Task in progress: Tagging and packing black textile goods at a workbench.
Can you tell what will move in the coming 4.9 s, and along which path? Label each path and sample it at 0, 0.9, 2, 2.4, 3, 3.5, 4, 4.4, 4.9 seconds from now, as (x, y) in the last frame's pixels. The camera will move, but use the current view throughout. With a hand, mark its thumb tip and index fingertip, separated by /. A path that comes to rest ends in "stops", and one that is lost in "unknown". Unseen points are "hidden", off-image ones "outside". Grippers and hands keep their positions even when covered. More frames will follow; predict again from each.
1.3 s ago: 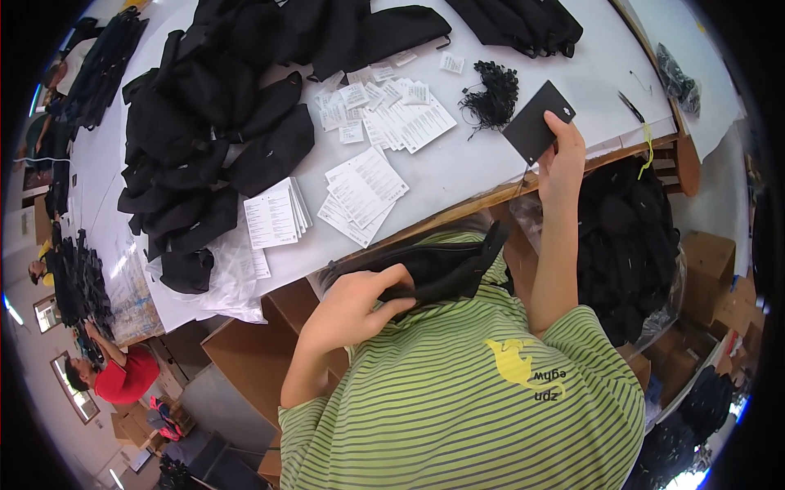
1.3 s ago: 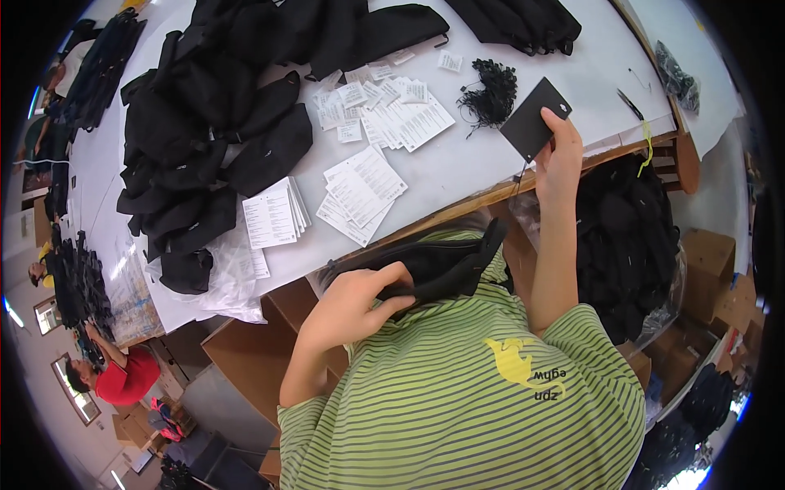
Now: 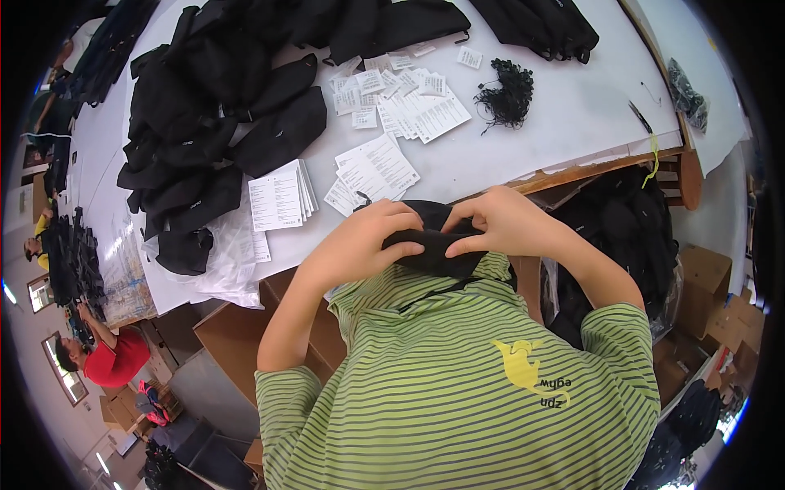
black zippered pouch: (432, 239) (425, 205) (342, 171) (365, 178) (366, 180) (331, 184) (378, 153) (393, 160) outside
left hand: (417, 252)/(414, 236) (371, 112)/(368, 102) (325, 163)/(337, 152) (371, 175)/(359, 153) (358, 162)/(375, 154) (307, 159)/(326, 149) (323, 181)/(334, 148) (354, 175)/(340, 162) (332, 189)/(326, 170)
right hand: (450, 251)/(455, 232) (466, 230)/(465, 214) (435, 161)/(427, 173) (446, 146)/(423, 150) (412, 207)/(414, 193) (409, 235)/(411, 216) (429, 182)/(436, 153) (453, 153)/(456, 138) (592, 34)/(585, 31)

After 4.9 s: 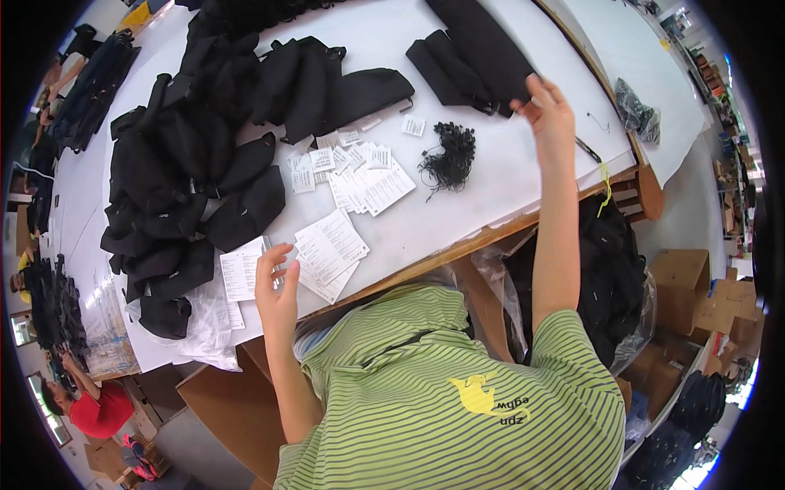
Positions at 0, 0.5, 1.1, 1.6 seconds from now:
black zippered pouch: (488, 49) (506, 48) (502, 56) (502, 56)
white printed label card: (331, 243) (335, 239) (308, 241) (293, 270)
black tag string: hidden hidden (426, 154) (457, 99)
left hand: (294, 263)/(287, 245) (331, 258)/(310, 229) (310, 256)/(293, 244) (316, 256)/(305, 240)
right hand: (527, 81)/(522, 78) (527, 54)/(530, 66) (422, 158)/(425, 153) (440, 99)/(444, 99)

